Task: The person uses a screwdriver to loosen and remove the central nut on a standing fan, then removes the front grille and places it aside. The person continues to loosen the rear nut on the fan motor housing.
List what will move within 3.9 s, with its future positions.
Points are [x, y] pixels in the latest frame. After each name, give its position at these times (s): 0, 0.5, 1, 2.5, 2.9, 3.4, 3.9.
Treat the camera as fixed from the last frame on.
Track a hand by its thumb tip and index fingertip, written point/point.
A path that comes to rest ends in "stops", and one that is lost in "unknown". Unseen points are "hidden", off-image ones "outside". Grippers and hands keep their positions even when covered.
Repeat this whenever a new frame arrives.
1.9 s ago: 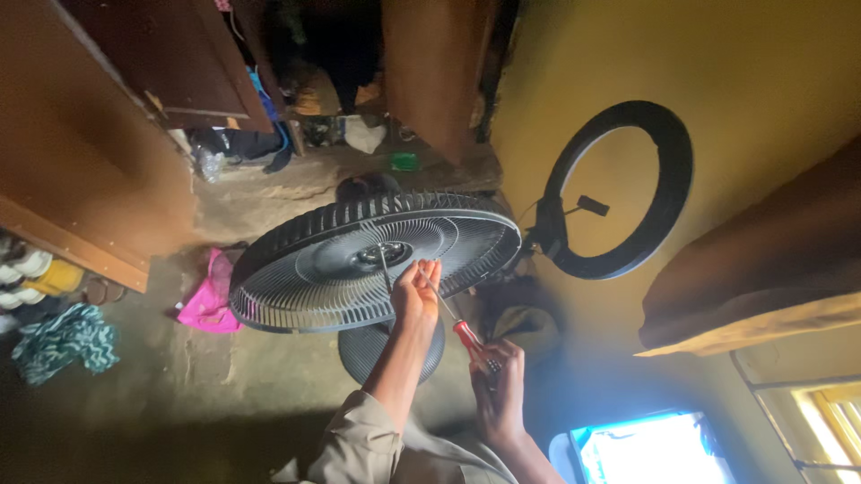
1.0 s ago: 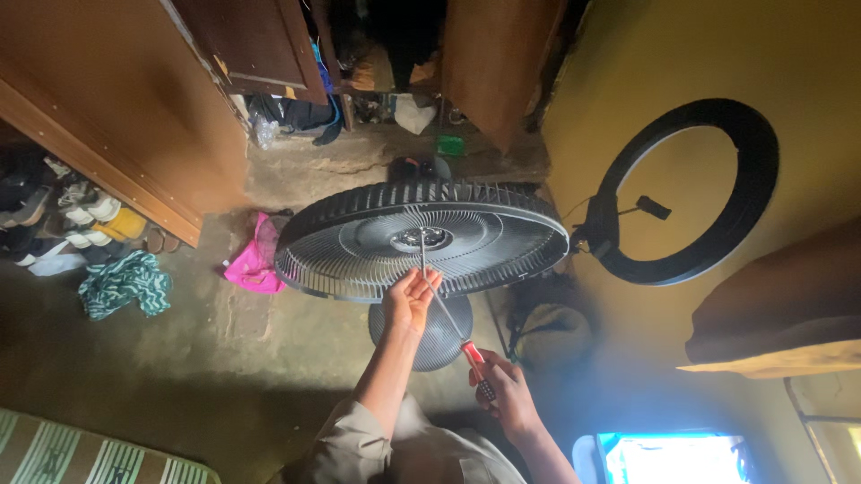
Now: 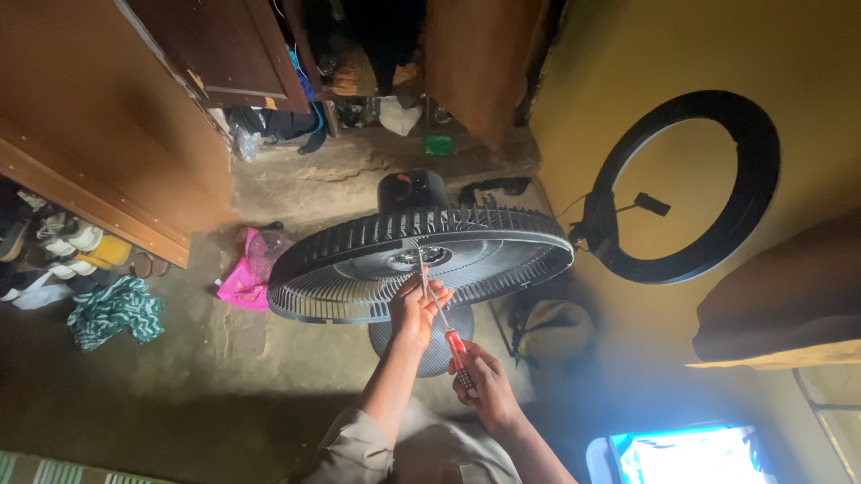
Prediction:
red-handled screwdriver: [452, 336] [454, 338] [447, 333] [445, 308] [445, 313] [430, 317] [437, 319]
black standing fan: [420, 258] [420, 260] [418, 253] [416, 238] stops
left hand: [425, 279]/[427, 272] [425, 281]/[428, 273] [411, 284]/[416, 292] [417, 270]/[423, 276] [433, 276]/[437, 282] [427, 275]/[431, 284] [430, 274]/[435, 279]
right hand: [466, 355]/[451, 345] [468, 354]/[452, 346] [462, 349]/[450, 345] [446, 346]/[447, 312] [466, 334]/[445, 324] [444, 352]/[424, 344] [446, 356]/[433, 347]

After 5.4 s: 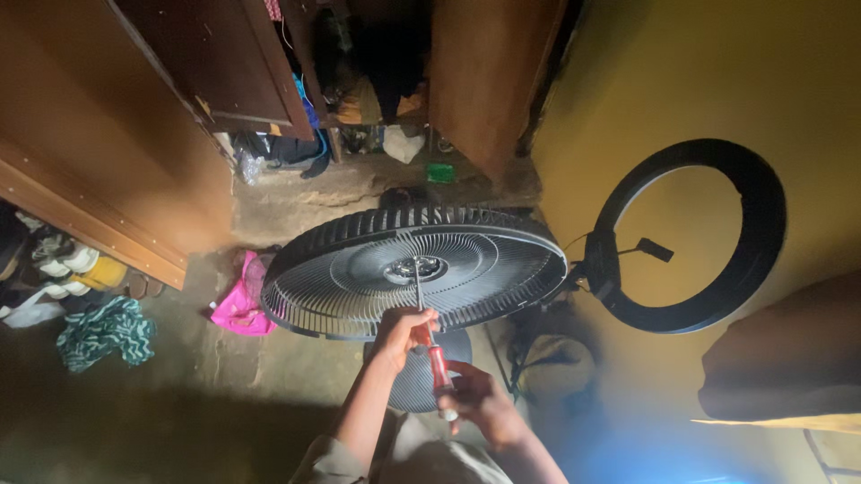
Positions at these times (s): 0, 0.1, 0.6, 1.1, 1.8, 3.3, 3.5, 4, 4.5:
red-handled screwdriver: [435, 350] [439, 348] [436, 348] [437, 347] [445, 350] [447, 353] [445, 350] [445, 357] [451, 362]
left hand: [430, 313]/[435, 317] [434, 314]/[433, 325] [431, 306]/[434, 312] [433, 304]/[434, 306] [437, 305]/[437, 306] [428, 302]/[437, 290] [427, 297]/[435, 291] [419, 288]/[428, 288] [419, 287]/[427, 287]
right hand: [443, 402]/[439, 366] [431, 403]/[444, 363] [452, 395]/[436, 373] [444, 399]/[439, 362] [441, 406]/[440, 368] [473, 383]/[451, 363] [452, 388]/[455, 355] [458, 392]/[454, 370] [465, 395]/[461, 375]

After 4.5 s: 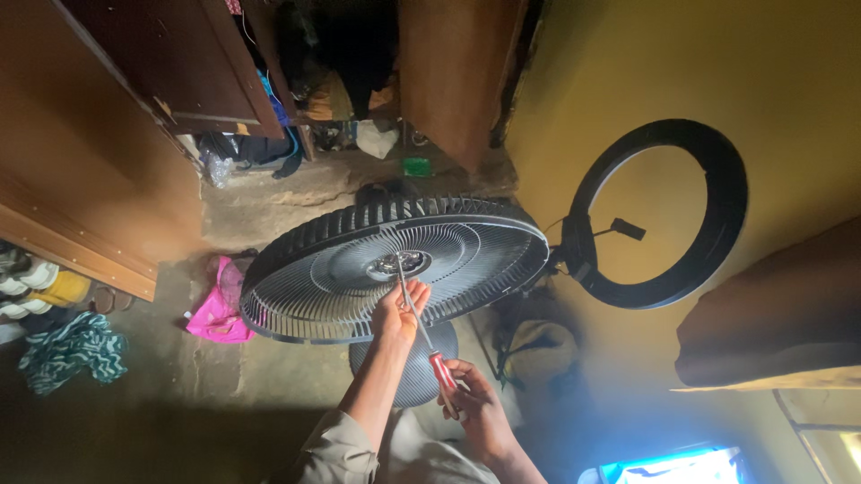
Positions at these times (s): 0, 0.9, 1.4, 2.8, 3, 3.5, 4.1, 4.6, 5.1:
red-handled screwdriver: [435, 355] [448, 358] [413, 358] [405, 351] [397, 350] [406, 344] [392, 347] [392, 355] [397, 367]
black standing fan: [398, 266] [396, 262] [402, 279] [398, 274] [401, 271] [408, 266] [402, 269] [402, 269] [407, 285]
left hand: [400, 281]/[408, 281] [393, 281]/[408, 281] [376, 300]/[393, 296] [369, 292]/[383, 285] [383, 291]/[401, 290] [406, 288]/[419, 292] [382, 302]/[384, 310] [385, 308]/[391, 314] [377, 302]/[392, 297]
right hand: [450, 387]/[445, 367] [462, 390]/[457, 370] [433, 390]/[425, 370] [423, 383]/[413, 362] [412, 374]/[394, 368] [406, 389]/[413, 354] [402, 402]/[396, 364] [393, 420]/[389, 406] [408, 426]/[396, 403]

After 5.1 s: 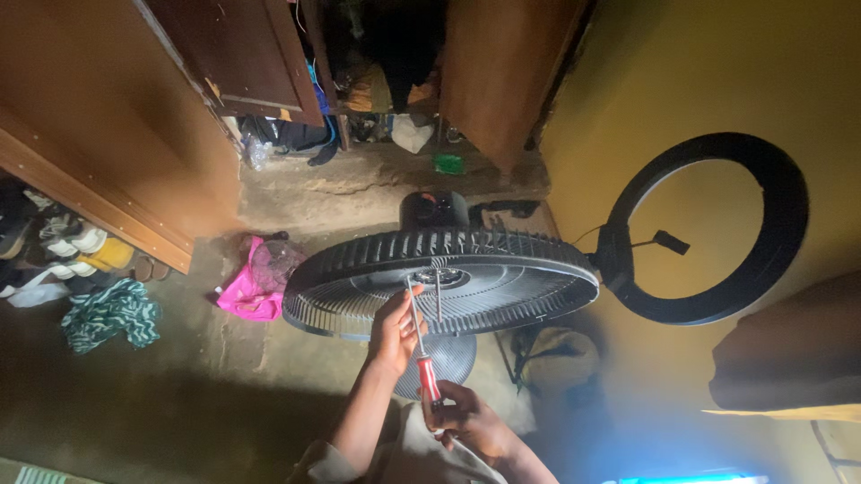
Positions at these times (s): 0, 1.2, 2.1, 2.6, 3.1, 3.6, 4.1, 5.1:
red-handled screwdriver: [424, 359] [425, 361] [418, 346] [424, 340] [415, 338] [412, 342] [421, 349] [412, 343]
left hand: [408, 293]/[422, 290] [408, 290]/[419, 282] [409, 283]/[427, 293] [415, 283]/[419, 297] [411, 280]/[414, 293] [407, 284]/[410, 296] [411, 291]/[403, 306] [409, 289]/[414, 293]
right hand: [432, 418]/[421, 395] [433, 421]/[422, 392] [425, 409]/[416, 384] [424, 404]/[422, 378] [433, 401]/[413, 381] [428, 396]/[411, 375] [430, 408]/[411, 380] [418, 402]/[409, 371]

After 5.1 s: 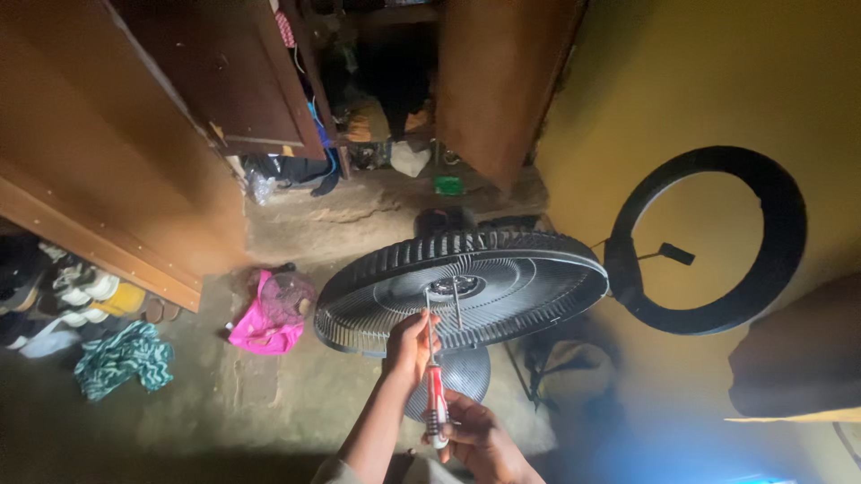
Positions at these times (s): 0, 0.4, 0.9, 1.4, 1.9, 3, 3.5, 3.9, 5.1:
red-handled screwdriver: [433, 368] [437, 368] [439, 371] [435, 375] [434, 375] [439, 368] [438, 370] [441, 370] [456, 374]
left hand: [425, 314]/[430, 318] [424, 308]/[434, 309] [430, 305]/[431, 310] [430, 306]/[429, 310] [426, 303]/[428, 307] [433, 302]/[435, 317] [434, 307]/[434, 319] [432, 308]/[432, 316] [419, 300]/[427, 298]
right hand: [445, 429]/[433, 397] [445, 427]/[434, 393] [435, 431]/[431, 394] [443, 430]/[426, 403] [449, 435]/[430, 412] [439, 417]/[428, 401] [434, 428]/[427, 404] [434, 418]/[428, 404] [455, 427]/[457, 411]

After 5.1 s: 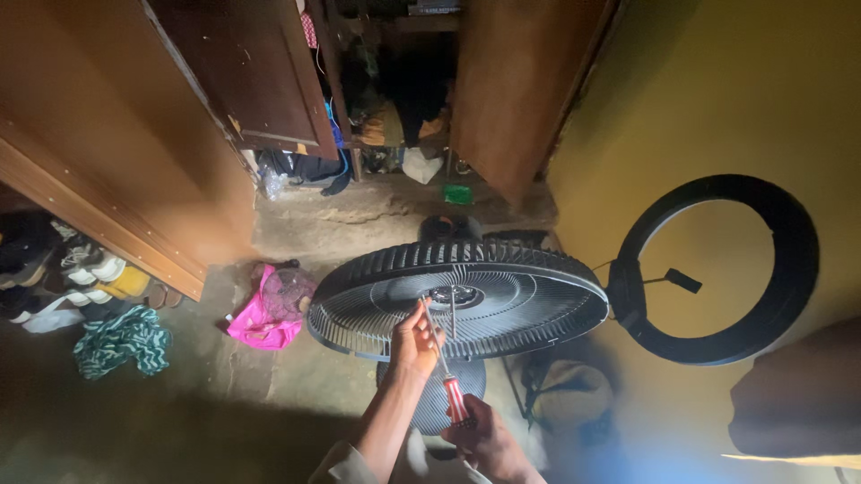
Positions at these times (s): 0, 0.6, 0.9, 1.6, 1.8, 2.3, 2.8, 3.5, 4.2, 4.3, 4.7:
red-handled screwdriver: [451, 380] [469, 387] [476, 396] [496, 395] [494, 393] [488, 377] [491, 352] stops
black standing fan: [453, 296] [459, 301] [459, 304] [456, 312] [453, 319] [448, 306] [460, 285] stops
left hand: [419, 304]/[428, 302] [429, 308]/[433, 311] [432, 308]/[434, 314] [434, 310]/[447, 314] [449, 319]/[454, 319] [449, 320]/[461, 340] [463, 301]/[469, 318] stops
right hand: [445, 434]/[449, 418] [479, 445]/[473, 424] [488, 454]/[480, 430] [507, 460]/[489, 427] [506, 457]/[486, 424] [492, 434]/[478, 405] [491, 400]/[478, 365] [492, 403]/[482, 367] [488, 398]/[499, 361] stops

